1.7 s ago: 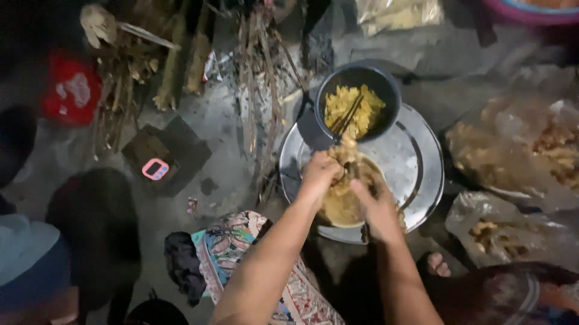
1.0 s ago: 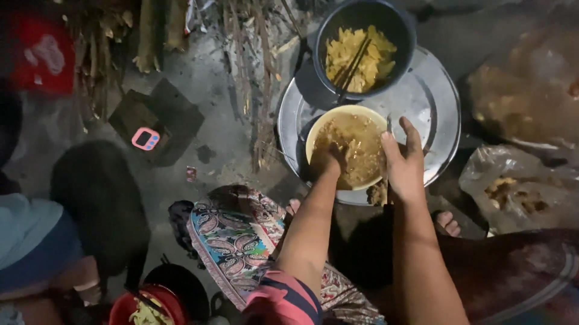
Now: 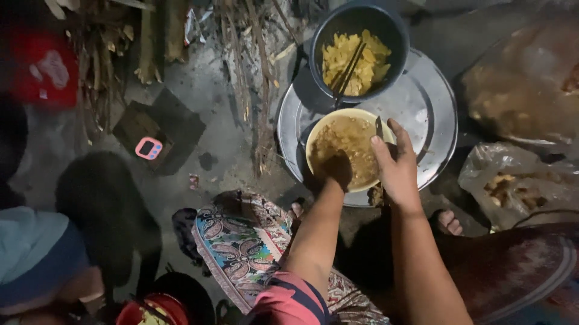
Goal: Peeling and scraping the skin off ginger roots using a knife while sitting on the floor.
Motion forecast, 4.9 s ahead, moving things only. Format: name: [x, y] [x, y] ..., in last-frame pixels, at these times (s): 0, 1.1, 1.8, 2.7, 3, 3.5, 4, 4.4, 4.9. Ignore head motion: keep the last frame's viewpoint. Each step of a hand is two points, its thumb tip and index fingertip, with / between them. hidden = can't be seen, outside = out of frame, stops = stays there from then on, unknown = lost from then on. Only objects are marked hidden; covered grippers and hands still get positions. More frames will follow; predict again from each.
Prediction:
long dark knife: [382, 176] [385, 185] [387, 190] [397, 185] [400, 180] [390, 217] [392, 233] [394, 220] [379, 217]
knobby ginger root: hidden hidden hidden hidden hidden [362, 147] [369, 142] [363, 138] [353, 131]
left hand: [344, 160]/[339, 154] [360, 174]/[351, 161] [353, 159]/[347, 161] [347, 168]/[340, 163] [349, 164]/[343, 161] [356, 153]/[352, 140] [367, 157]/[367, 137] [366, 148]/[358, 129] [356, 141]/[357, 117]
right hand: [374, 134]/[389, 119] [373, 144]/[386, 129] [375, 152]/[380, 136] [393, 140]/[400, 128] [395, 136]/[401, 122] [396, 147]/[398, 143] [386, 164]/[392, 141] [397, 153]/[386, 130] [378, 158]/[374, 131]

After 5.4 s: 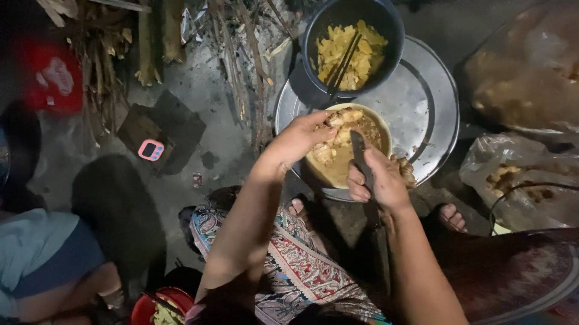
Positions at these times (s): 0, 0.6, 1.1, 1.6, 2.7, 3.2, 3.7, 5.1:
left hand: [337, 134]/[338, 113] [340, 136]/[342, 111] [337, 138]/[349, 115] [335, 136]/[344, 112] [341, 132]/[343, 109] [346, 138]/[345, 110] [338, 137]/[347, 115] [346, 141]/[351, 123]
right hand: [374, 146]/[357, 142] [392, 138]/[375, 176] [377, 146]/[359, 147] [385, 140]/[370, 178] [383, 143]/[360, 145] [388, 135]/[368, 159] [365, 148]/[358, 128] [385, 135]/[366, 138]

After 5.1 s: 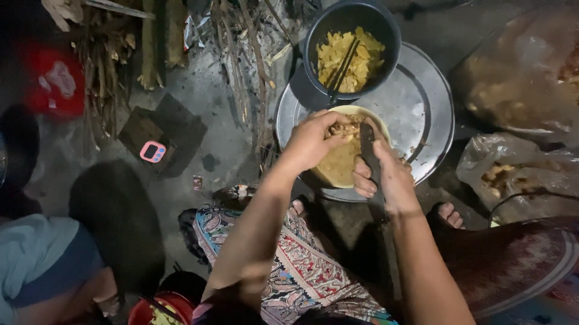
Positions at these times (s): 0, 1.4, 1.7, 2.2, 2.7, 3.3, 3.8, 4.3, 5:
left hand: [342, 142]/[346, 125] [342, 142]/[346, 119] [342, 137]/[344, 117] [345, 137]/[348, 120] [346, 131]/[351, 120] [344, 151]/[351, 129] [342, 148]/[351, 136] [340, 140]/[351, 124] [337, 140]/[350, 121]
right hand: [380, 133]/[362, 137] [383, 138]/[365, 128] [378, 137]/[357, 141] [383, 137]/[364, 129] [381, 138]/[370, 119] [385, 138]/[369, 126] [388, 137]/[373, 150] [397, 133]/[372, 156] [380, 138]/[364, 122]

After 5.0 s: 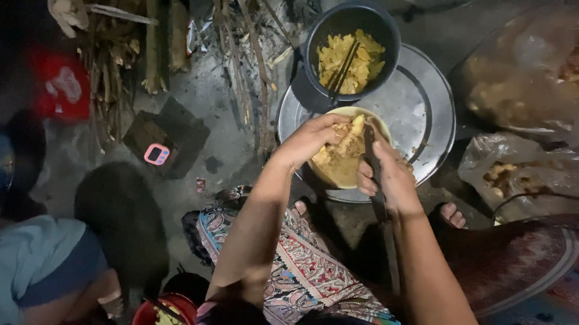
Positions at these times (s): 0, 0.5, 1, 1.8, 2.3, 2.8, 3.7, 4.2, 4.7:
long dark knife: [381, 208] [382, 206] [372, 205] [377, 206] [385, 215] [390, 215] [401, 203] [389, 230] [392, 227]
knobby ginger root: [344, 139] [339, 140] [345, 146] hidden hidden hidden [363, 136] [347, 140] [353, 144]
left hand: [336, 141]/[349, 122] [330, 136]/[340, 121] [333, 145]/[332, 148] [353, 147]/[352, 151] unknown
right hand: [378, 139]/[363, 123] [391, 139]/[376, 171] [348, 159]/[357, 162] [365, 158]/[362, 167] [367, 164]/[366, 177] [372, 175]/[374, 180] [391, 132]/[384, 146] [380, 149]/[371, 181] [383, 146]/[373, 175]

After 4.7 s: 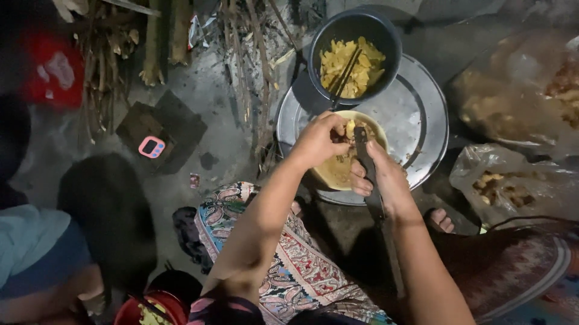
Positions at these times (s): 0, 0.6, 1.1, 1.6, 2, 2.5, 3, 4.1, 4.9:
left hand: [348, 150]/[339, 134] [349, 148]/[337, 134] [350, 148]/[337, 133] [348, 148]/[334, 133] [346, 148]/[333, 132] [343, 147]/[341, 126] [340, 141]/[336, 122] [347, 139]/[342, 119] [340, 135]/[344, 121]
right hand: [374, 132]/[363, 160] [380, 129]/[375, 166] [377, 129]/[370, 167] [365, 138]/[350, 134] [368, 135]/[360, 159] [368, 140]/[352, 155] [377, 135]/[366, 171] [372, 136]/[357, 123] [370, 136]/[358, 122]

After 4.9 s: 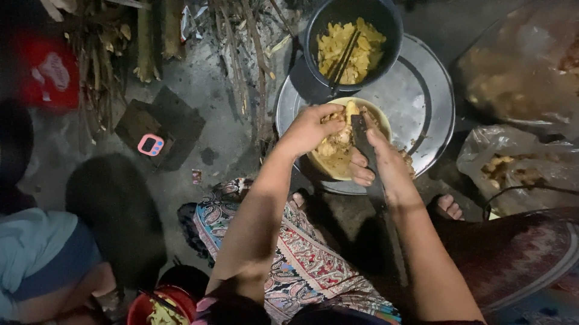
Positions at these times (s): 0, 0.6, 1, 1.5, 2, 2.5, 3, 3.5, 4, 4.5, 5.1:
knobby ginger root: [340, 127] [340, 125] [339, 125] [339, 124] [340, 122] [341, 122] [340, 120] [337, 116] [342, 104] stops
left hand: [341, 127]/[344, 112] [342, 127]/[340, 109] [344, 126]/[343, 110] [341, 125]/[343, 109] [340, 125]/[343, 107] [338, 123]/[341, 105] [338, 120]/[340, 103] [327, 118]/[342, 105] [333, 115]/[324, 89] [338, 112]/[333, 101] [342, 101]/[333, 98]
right hand: [371, 128]/[359, 112] [379, 120]/[371, 158] [379, 120]/[370, 158] [380, 117]/[372, 156] [381, 118]/[373, 157] [382, 119]/[372, 156] [368, 129]/[353, 114] [369, 129]/[348, 128] [362, 134]/[348, 128] [359, 143]/[355, 125] [370, 126]/[367, 157]

